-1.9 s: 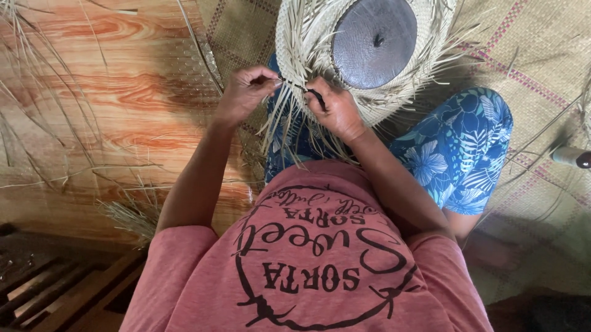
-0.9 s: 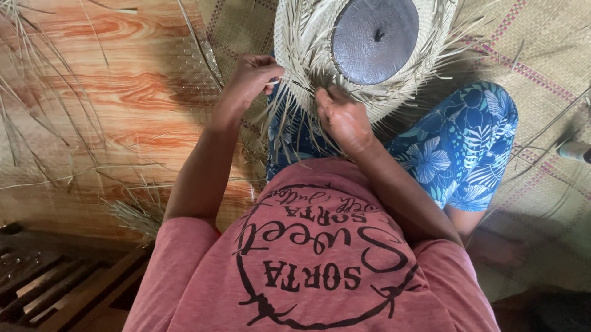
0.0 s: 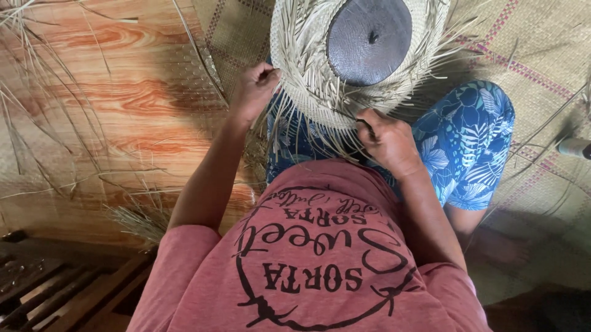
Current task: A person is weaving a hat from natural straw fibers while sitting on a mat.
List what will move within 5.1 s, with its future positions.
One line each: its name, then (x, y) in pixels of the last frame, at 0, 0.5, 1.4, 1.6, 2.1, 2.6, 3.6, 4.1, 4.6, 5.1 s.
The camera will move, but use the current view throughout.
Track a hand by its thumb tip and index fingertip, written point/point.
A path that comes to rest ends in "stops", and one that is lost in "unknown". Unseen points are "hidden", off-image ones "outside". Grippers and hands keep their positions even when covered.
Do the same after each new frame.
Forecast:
thin black weaving tool: (361, 122) (314, 100) (310, 96) (307, 95) (311, 97) (306, 95) stops
left hand: (279, 75)/(279, 81) (285, 81)/(284, 87) (285, 83)/(282, 89) (280, 87)/(282, 82) (280, 91)/(281, 94) (254, 144)/(254, 146) (270, 100)/(270, 96) (279, 89)/(279, 84) (276, 89)/(276, 83) (287, 81)/(280, 80)
right hand: (364, 126)/(359, 117) (323, 107)/(320, 99) (315, 106)/(316, 101) (316, 105)/(316, 102) (313, 100)/(309, 96) (306, 98)/(305, 95) stops

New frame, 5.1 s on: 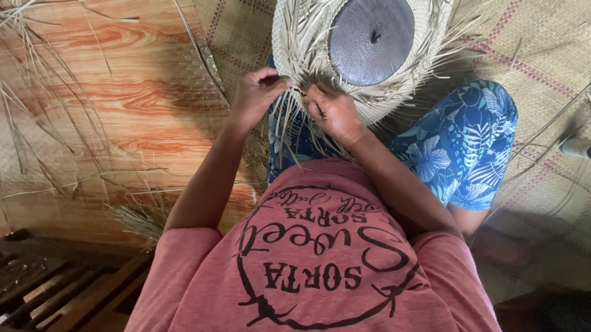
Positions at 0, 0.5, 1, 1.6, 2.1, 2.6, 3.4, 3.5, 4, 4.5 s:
thin black weaving tool: (306, 94) (312, 97) (358, 114) (330, 109) (312, 99) stops
left hand: (287, 82)/(281, 81) (279, 83)/(277, 86) (279, 82)/(278, 84) (281, 82)/(282, 86) (287, 87)/(286, 92) (285, 90)/(285, 90) (278, 107)/(287, 113) (263, 96)/(272, 99) (280, 98)/(281, 92) (281, 99)/(281, 92)
right hand: (308, 99)/(306, 96) (320, 110)/(318, 108) (361, 124)/(356, 121) (338, 113)/(328, 109) (324, 113)/(318, 103) (318, 108)/(316, 104) (307, 101)/(309, 98) (308, 101)/(308, 98) stops

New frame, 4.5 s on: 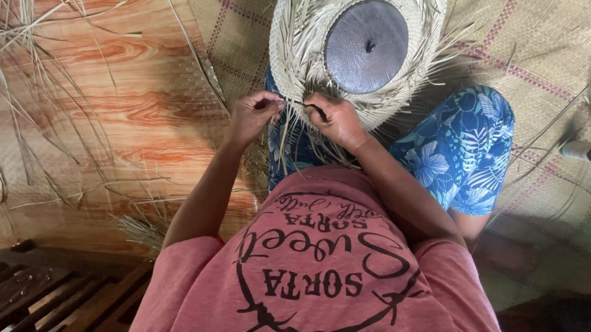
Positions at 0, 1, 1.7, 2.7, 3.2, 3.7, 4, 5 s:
thin black weaving tool: (309, 105) (304, 105) (350, 121) (319, 110) (314, 110) (310, 110) stops
left hand: (279, 104)/(280, 98) (283, 94)/(280, 102) (283, 92)/(278, 99) (292, 99)/(287, 105) (287, 100)/(287, 107) (284, 104)/(283, 100) stops
right hand: (310, 107)/(306, 104) (310, 116)/(306, 110) (355, 129)/(351, 126) (332, 119)/(325, 112) (326, 121)/(322, 115) (320, 120)/(318, 118) (318, 117)/(316, 114) (305, 110)/(305, 108)

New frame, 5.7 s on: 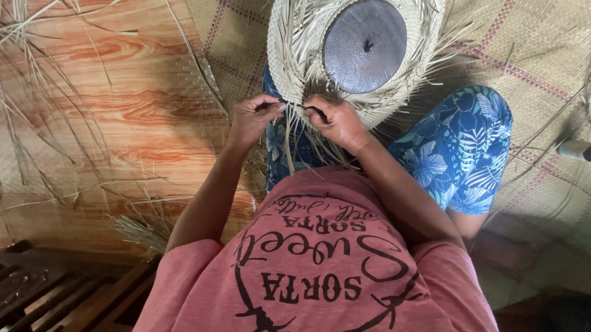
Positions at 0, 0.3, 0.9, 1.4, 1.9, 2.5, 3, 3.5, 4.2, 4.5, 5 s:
thin black weaving tool: (307, 108) (307, 107) (307, 108) (348, 119) (354, 124) (318, 114) (315, 113) (309, 110) stops
left hand: (283, 107)/(279, 100) (283, 103)/(276, 96) (285, 96)/(280, 101) (286, 93)/(279, 98) (284, 94)/(284, 102) (289, 100)/(291, 105) (292, 102)/(292, 109) (285, 108)/(287, 104) (272, 107)/(282, 99) (285, 107)/(286, 103) (284, 109)/(283, 107)
right hand: (309, 107)/(304, 106) (311, 109)/(305, 107) (313, 120)/(309, 113) (354, 127)/(355, 125) (353, 124)/(346, 119) (328, 122)/(324, 116) (321, 117)/(320, 116) (320, 121)/(316, 116) (311, 111)/(308, 110) stops

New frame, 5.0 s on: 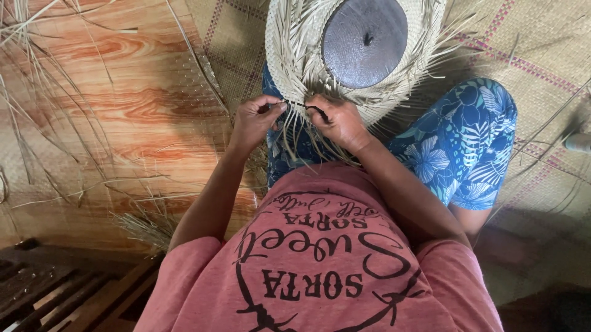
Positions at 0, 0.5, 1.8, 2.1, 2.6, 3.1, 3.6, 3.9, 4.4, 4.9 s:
woven straw hat on a round dark mold: (356, 45) (357, 45) (352, 42) (354, 42) (352, 43) (354, 41) (356, 42) (354, 42) (357, 30) (370, 16)
thin black weaving tool: (308, 107) (310, 106) (360, 116) (378, 120) (322, 110) (316, 108) (314, 107) (310, 107) (308, 100) (319, 102)
left hand: (284, 105)/(282, 103) (283, 106)/(281, 99) (286, 93)/(278, 97) (287, 90)/(281, 97) (289, 98)/(287, 104) (287, 100)/(288, 103) (287, 102)/(289, 104) (288, 104)/(290, 98) (293, 124)/(297, 130) (283, 106)/(292, 98)
right hand: (311, 108)/(306, 107) (314, 107)/(308, 106) (364, 123)/(362, 116) (374, 125)/(366, 124) (330, 115)/(326, 107) (327, 117)/(323, 113) (321, 113)/(318, 108) (323, 116)/(321, 112) (311, 106)/(307, 96) (316, 104)/(313, 95)

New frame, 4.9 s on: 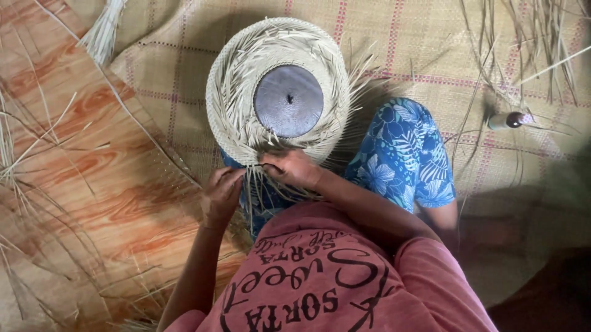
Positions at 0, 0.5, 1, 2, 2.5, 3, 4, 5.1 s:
woven straw hat on a round dark mold: (278, 94) (273, 98) (276, 94) (274, 95) (273, 95) (274, 97) (267, 108) (271, 101)
thin black weaving tool: (263, 164) (262, 170) (261, 166) (261, 167) (257, 167) (284, 159) (277, 100) (280, 95)
left hand: (237, 176)/(242, 168) (241, 173)/(243, 171) (241, 180)/(240, 181) (240, 170)/(235, 168) (240, 166)/(238, 172) (240, 166)/(237, 171) (254, 167)/(254, 165) (238, 163)/(246, 161)
right hand: (261, 166)/(257, 160) (265, 171)/(258, 162) (264, 171)/(257, 162) (266, 172)/(257, 163) (274, 163)/(261, 156) (294, 168)/(286, 164) (279, 107)/(278, 92) (287, 104)/(278, 90)

